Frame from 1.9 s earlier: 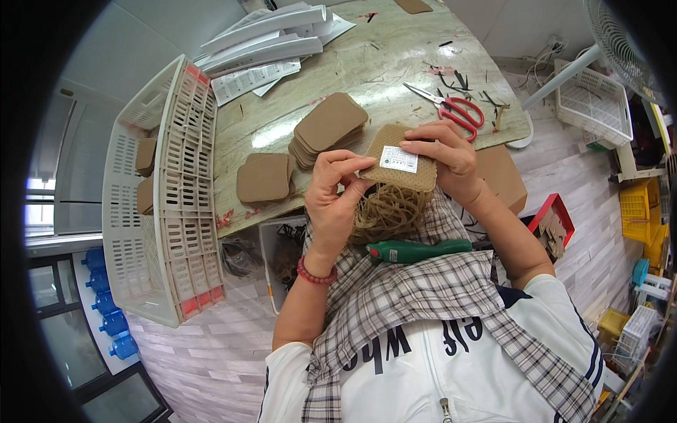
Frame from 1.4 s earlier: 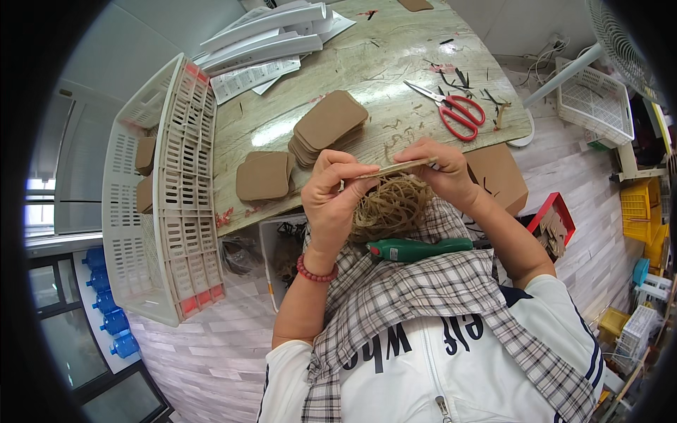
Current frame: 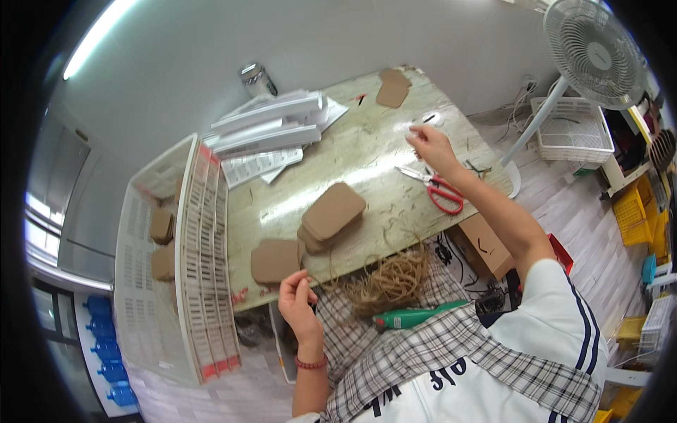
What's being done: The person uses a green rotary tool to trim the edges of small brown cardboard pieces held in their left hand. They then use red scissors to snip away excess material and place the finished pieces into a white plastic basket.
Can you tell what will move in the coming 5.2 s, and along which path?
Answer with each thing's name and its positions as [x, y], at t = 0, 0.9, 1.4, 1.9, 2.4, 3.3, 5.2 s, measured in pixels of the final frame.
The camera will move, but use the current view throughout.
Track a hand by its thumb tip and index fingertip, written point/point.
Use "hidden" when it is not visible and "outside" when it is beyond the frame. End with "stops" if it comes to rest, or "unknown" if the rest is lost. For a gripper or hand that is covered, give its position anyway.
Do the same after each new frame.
green electric cutting tool: [419, 316] [419, 325] [428, 314] [430, 306] [425, 307] [426, 302] [436, 309]
brown rounded cardboard piece: [334, 209] [339, 201] [306, 218] [314, 227] [330, 229] [348, 233] [374, 282]
left hand: [303, 279]/[304, 272] [326, 209]/[313, 198] [309, 226]/[299, 211] [315, 232]/[305, 220] [331, 235]/[321, 220] [353, 240]/[341, 223] [365, 291]/[368, 273]
right hand: [411, 140]/[413, 136] [429, 328]/[433, 310] [436, 321]/[436, 302] [433, 287]/[433, 283] [427, 286]/[425, 282] [427, 283]/[426, 278] [438, 288]/[437, 290]

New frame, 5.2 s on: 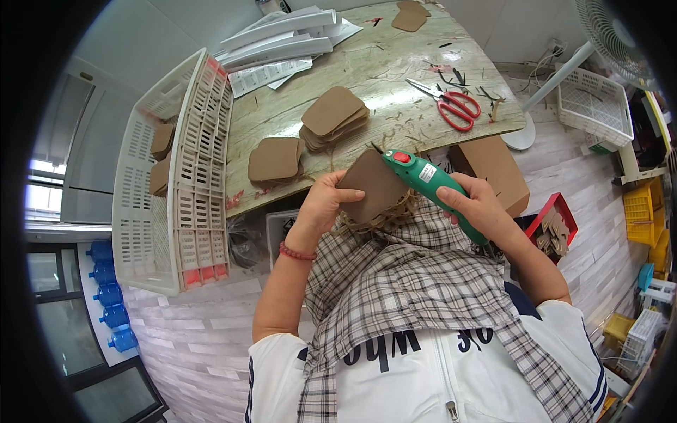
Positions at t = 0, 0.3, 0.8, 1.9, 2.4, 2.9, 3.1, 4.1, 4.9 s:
green electric cutting tool: [436, 185] [438, 192] [436, 200] [421, 192] [430, 193] [432, 192] [433, 185] [438, 163] [457, 172]
brown rounded cardboard piece: [372, 186] [355, 190] [341, 192] [295, 176] [273, 160] stops
brown rounded cardboard piece: [332, 111] [332, 111] [332, 111] [332, 111] [332, 111] [342, 97] [329, 87] [388, 105] [397, 141]
left hand: [362, 194]/[366, 177] [345, 188]/[338, 173] [335, 178]/[331, 170] [287, 165]/[283, 150] [316, 112]/[298, 99] [324, 114]/[308, 111] [318, 109]/[308, 109] [371, 124]/[355, 109] [365, 155]/[360, 131]
right hand: [440, 191]/[438, 198] [445, 196]/[442, 206] [441, 205]/[438, 209] [426, 196]/[423, 203] [436, 197]/[436, 204] [437, 200]/[439, 206] [436, 192]/[437, 198] [441, 168]/[437, 176] [465, 175]/[459, 184]

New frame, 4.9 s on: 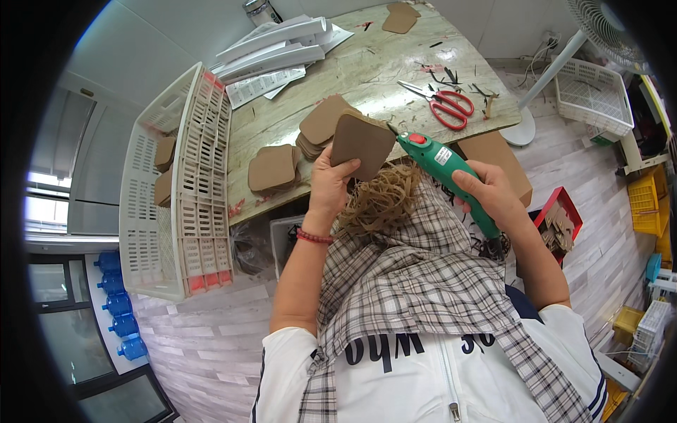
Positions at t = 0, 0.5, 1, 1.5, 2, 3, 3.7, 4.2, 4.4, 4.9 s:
green electric cutting tool: [449, 171] [441, 180] [442, 187] [441, 196] [436, 203] [422, 211] [411, 219] [407, 228] stops
brown rounded cardboard piece: [362, 146] [373, 173] [361, 188] [347, 195] [359, 206] [331, 204] [312, 208] [304, 201] [275, 178] [272, 171]
left hand: [358, 160]/[352, 136] [366, 186]/[367, 159] [350, 188]/[346, 176] [339, 185]/[337, 173] [357, 195]/[356, 167] [317, 207]/[302, 198] [298, 215]/[282, 208] [291, 206]/[275, 198] [262, 177]/[251, 166] [332, 127]/[312, 112]
right hand: [455, 173]/[451, 183] [443, 186]/[444, 193] [448, 188]/[445, 198] [447, 198]/[447, 208] [440, 208]/[440, 213] [427, 222]/[431, 223] [417, 232]/[421, 222] [413, 242]/[417, 228] stops

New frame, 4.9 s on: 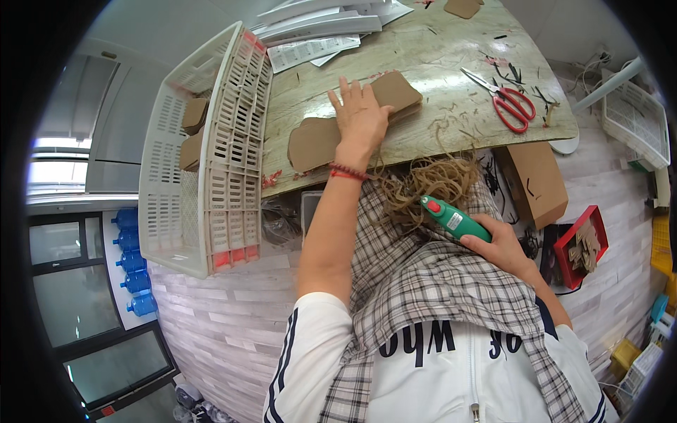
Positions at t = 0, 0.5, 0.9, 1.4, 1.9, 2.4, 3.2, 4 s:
green electric cutting tool: [459, 224] [466, 220] [473, 208] [490, 191] [493, 183] [499, 171] [510, 191] [499, 202]
brown rounded cardboard piece: [391, 95] [392, 92] [389, 102] [399, 100] [404, 102] [432, 117] [427, 143] [424, 187]
left hand: [387, 106]/[366, 86] [394, 105]/[371, 80] [383, 104]/[372, 105] [407, 113]/[388, 96] [410, 115]/[390, 96] [438, 133]/[423, 110] [415, 153]/[417, 129] [410, 185]/[412, 162]
right hand: [464, 242]/[468, 227] [470, 237]/[474, 223] [477, 226]/[479, 215] [494, 203]/[489, 201] [497, 192]/[491, 192] [501, 181]/[494, 182] [516, 199]/[510, 204] [505, 211]/[500, 214]

